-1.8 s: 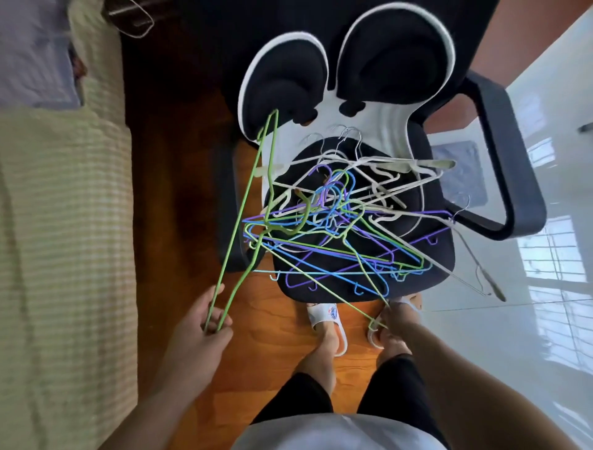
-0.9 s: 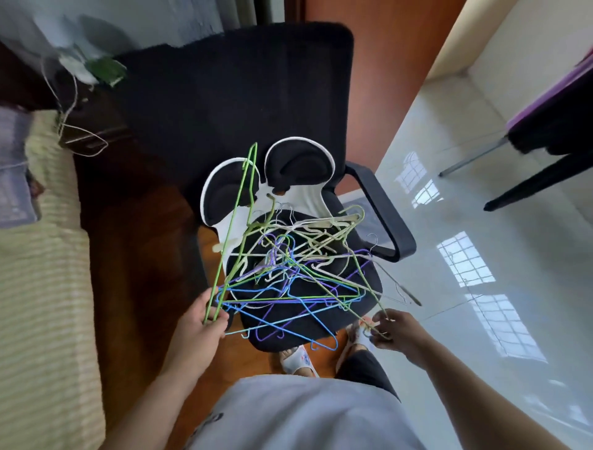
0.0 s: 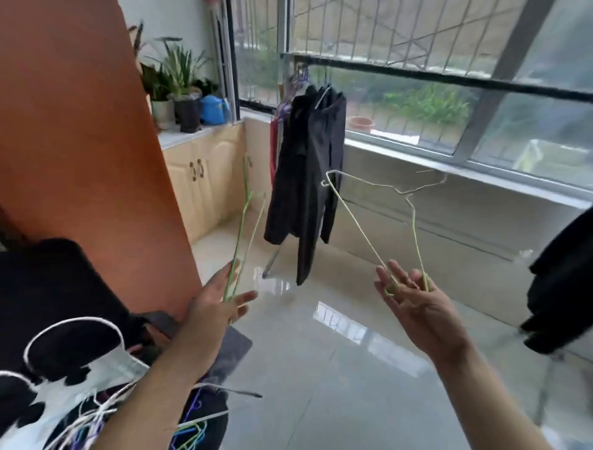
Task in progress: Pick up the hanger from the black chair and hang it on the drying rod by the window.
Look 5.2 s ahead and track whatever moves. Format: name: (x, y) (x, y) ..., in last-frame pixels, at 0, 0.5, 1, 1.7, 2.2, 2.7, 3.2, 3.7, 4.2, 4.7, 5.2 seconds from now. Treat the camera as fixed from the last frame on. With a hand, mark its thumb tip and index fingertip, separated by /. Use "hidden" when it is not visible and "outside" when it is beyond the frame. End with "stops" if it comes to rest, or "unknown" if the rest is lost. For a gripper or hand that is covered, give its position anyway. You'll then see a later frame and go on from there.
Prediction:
green wire hanger: (244, 243) (507, 172) (545, 99) (572, 99) outside outside outside hidden hidden hidden hidden
pale green wire hanger: (385, 223) outside outside outside outside outside outside hidden hidden hidden hidden
left hand: (237, 306)/(242, 261) (461, 195)/(468, 199) (510, 129)/(506, 136) (532, 132)/(531, 139) outside outside (551, 206)/(539, 206) (329, 384)/(333, 379) outside outside outside
right hand: (392, 292)/(411, 281) outside outside outside outside outside outside/(581, 188) (370, 303)/(367, 307) (225, 437)/(221, 449) (209, 431)/(210, 435) outside

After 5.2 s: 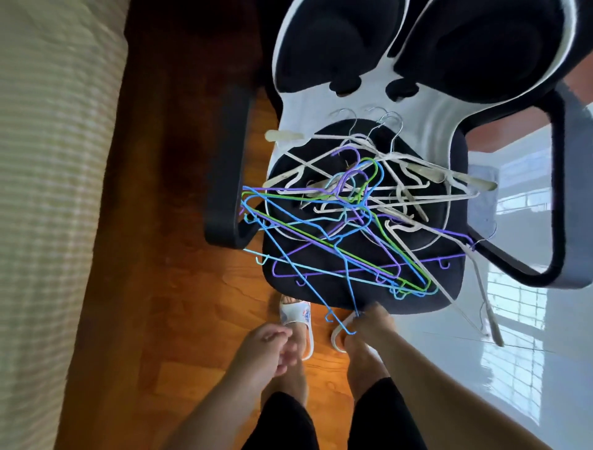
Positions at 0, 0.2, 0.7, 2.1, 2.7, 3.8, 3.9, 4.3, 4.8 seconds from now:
blue wire hanger: (310, 264) (303, 266) (284, 261) (383, 192) (266, 209) (266, 196) (278, 199) hidden hidden
light purple wire hanger: (329, 223) (329, 223) (329, 223) (329, 223) (323, 223) (344, 209) (385, 230) hidden hidden
left hand: (286, 337)/(294, 335) (254, 336)/(261, 336) (263, 316)/(273, 317) (323, 314)/(320, 275) (235, 321)/(239, 288) (218, 315)/(226, 281) (223, 321)/(234, 282) outside unknown
right hand: (358, 320)/(360, 316) (351, 317)/(352, 319) (312, 284)/(318, 287) (395, 235)/(380, 240) (390, 271)/(387, 273) (409, 268)/(389, 268) (440, 308)/(422, 302) unknown

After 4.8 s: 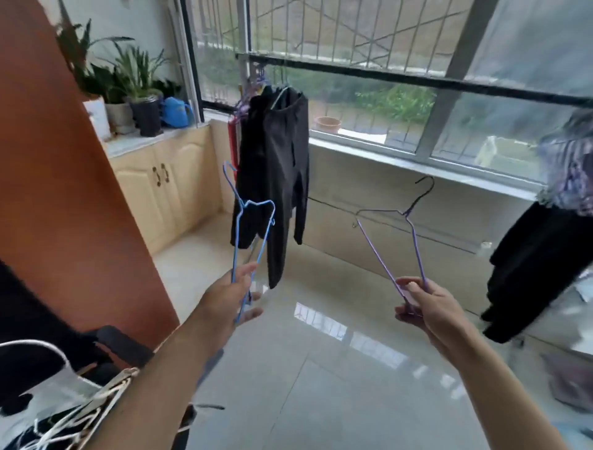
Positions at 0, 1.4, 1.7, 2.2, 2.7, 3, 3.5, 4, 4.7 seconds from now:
blue wire hanger: (250, 241) (481, 83) (525, 87) (579, 117) (580, 134) (584, 128) hidden hidden hidden
light purple wire hanger: (394, 246) (552, 133) (552, 143) (567, 145) (567, 145) (567, 145) hidden hidden hidden
left hand: (247, 278)/(258, 266) (455, 113)/(462, 119) (488, 119)/(497, 126) (548, 144)/(548, 157) (551, 165)/(532, 169) (489, 174)/(488, 179) (251, 284)/(262, 281) outside outside
right hand: (407, 287)/(395, 286) (561, 155)/(544, 163) (562, 147)/(560, 159) outside outside (534, 151)/(523, 155) (304, 233)/(301, 238) (168, 410)/(163, 421) outside

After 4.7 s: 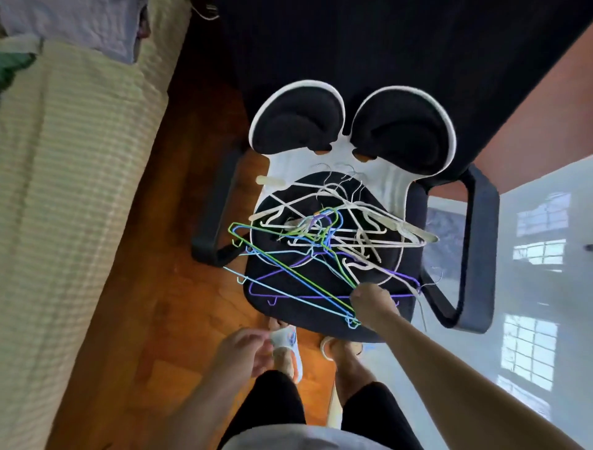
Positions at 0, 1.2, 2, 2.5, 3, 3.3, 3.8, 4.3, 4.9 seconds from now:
bright green wire hanger: (310, 264) (352, 235) (384, 236) (418, 235) (473, 257) (381, 208) (310, 250) (279, 228) (277, 222)
white plastic hanger: (389, 280) (389, 280) (389, 280) (389, 280) (389, 280) (389, 280) (389, 280) (391, 311) (353, 291)
left hand: (260, 342)/(269, 340) (245, 309)/(254, 310) (257, 311)/(266, 311) (257, 313)/(267, 313) (255, 314)/(265, 314) (273, 299)/(277, 278) (245, 302)/(251, 281) (223, 290)/(229, 268) (228, 279)/(230, 257)
right hand: (359, 298)/(355, 302) (384, 268)/(374, 268) (409, 298)/(401, 289) (417, 300)/(412, 294) (424, 300)/(422, 293) (384, 266)/(375, 265) (336, 303)/(330, 303) (371, 295)/(371, 298) (377, 355)/(362, 347)

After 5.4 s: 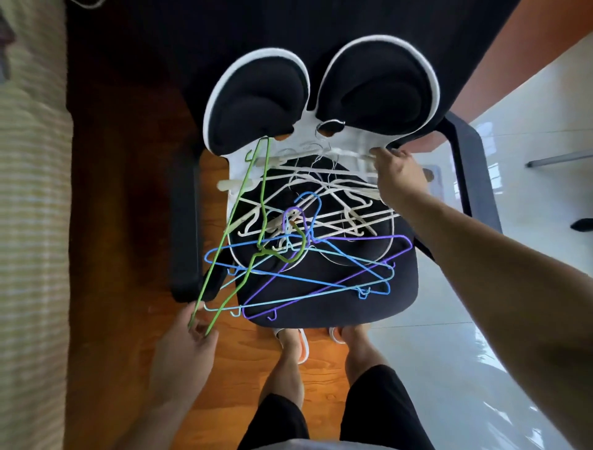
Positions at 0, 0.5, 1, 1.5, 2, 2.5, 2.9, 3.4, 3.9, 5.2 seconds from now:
bright green wire hanger: (241, 237) (238, 249) (227, 245) (225, 247) (230, 243) (236, 237) (344, 194) outside hidden hidden
blue wire hanger: (304, 262) (304, 262) (298, 263) (299, 253) (324, 222) (380, 189) outside hidden hidden hidden
left hand: (213, 329)/(206, 301) (217, 340)/(210, 313) (205, 338)/(201, 314) (203, 336)/(197, 311) (202, 339)/(199, 313) (202, 335)/(205, 311) (287, 321)/(287, 284) unknown
right hand: (389, 166)/(375, 149) (373, 285)/(375, 274) (377, 294)/(373, 279) (368, 274)/(363, 266) (390, 266)/(381, 260) (395, 264)/(388, 260) (534, 324)/(544, 319) unknown

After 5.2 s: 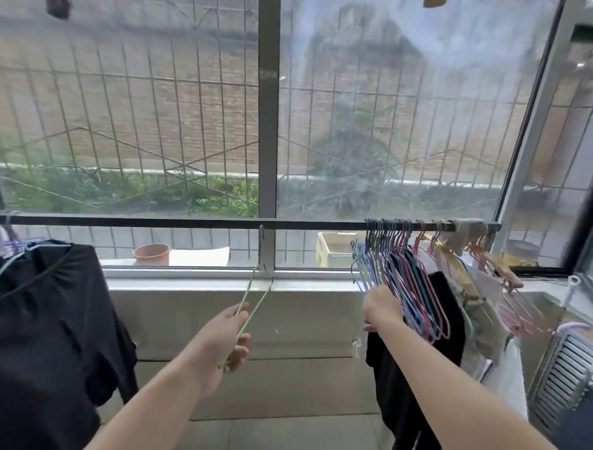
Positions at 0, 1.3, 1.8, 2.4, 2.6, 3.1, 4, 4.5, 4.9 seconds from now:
bright green wire hanger: (250, 306) (361, 287) (361, 287) hidden hidden hidden hidden hidden hidden
blue wire hanger: (363, 274) (369, 289) (369, 289) hidden hidden hidden hidden hidden hidden
left hand: (243, 313)/(252, 306) (370, 303)/(353, 296) outside unknown
right hand: (377, 298)/(371, 297) (437, 299)/(429, 297) outside unknown

